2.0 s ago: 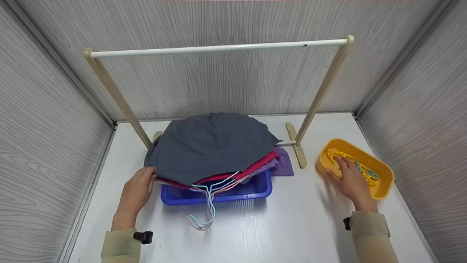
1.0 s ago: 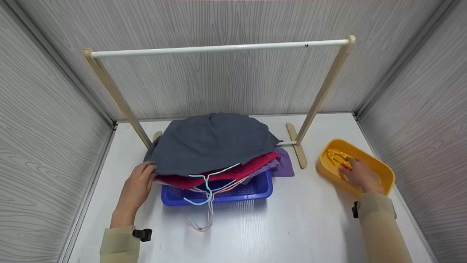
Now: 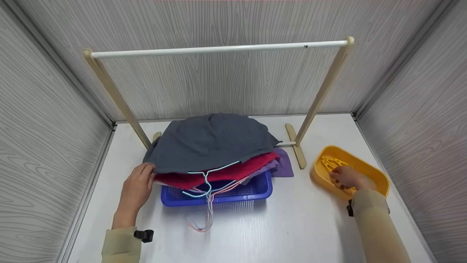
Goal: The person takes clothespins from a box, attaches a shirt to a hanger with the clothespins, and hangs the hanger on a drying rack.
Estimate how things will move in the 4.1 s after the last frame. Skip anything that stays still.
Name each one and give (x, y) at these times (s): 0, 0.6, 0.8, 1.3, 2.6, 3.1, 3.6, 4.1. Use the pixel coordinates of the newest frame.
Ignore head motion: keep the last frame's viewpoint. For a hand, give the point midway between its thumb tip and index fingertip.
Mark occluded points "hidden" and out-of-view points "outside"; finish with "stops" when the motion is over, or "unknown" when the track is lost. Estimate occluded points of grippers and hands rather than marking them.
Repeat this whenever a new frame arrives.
dark gray shirt: (212, 143) (211, 140) (211, 140) (211, 139) (211, 134) (213, 133) (213, 132) hidden
turquoise wire hanger: (206, 175) (203, 164) (203, 163) (202, 158) (197, 143) (199, 140) (199, 131) hidden
left hand: (152, 167) (152, 164) (152, 163) (152, 163) (150, 159) (148, 159) (141, 154) unknown
right hand: (327, 172) (324, 158) (323, 158) (325, 163) (329, 172) (334, 174) (334, 173) unknown

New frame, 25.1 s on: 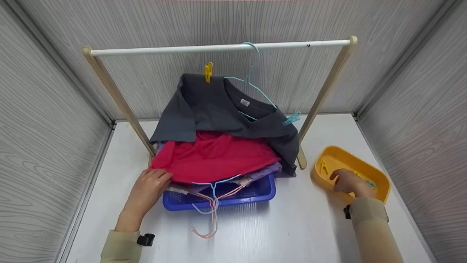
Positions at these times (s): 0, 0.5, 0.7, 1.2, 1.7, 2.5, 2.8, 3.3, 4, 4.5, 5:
red shirt: (215, 159) (215, 152) (216, 150) stops
light blue wire hanger: (214, 186) (214, 169) (213, 158) (211, 154) (209, 151) (207, 147) (208, 148) (208, 148) (212, 146) stops
yellow clothespin: hidden hidden hidden hidden hidden hidden hidden (338, 178) (340, 175) (339, 168) (329, 155)
left hand: (169, 175) (166, 164) (165, 160) (165, 160) (165, 158) (162, 157) (162, 157) (163, 158) (160, 153) (158, 155) (159, 151)
right hand: (328, 182) (318, 175) (315, 171) (324, 162) (332, 169) (337, 175) (337, 176) (338, 177) (336, 177) (334, 163) (327, 152)

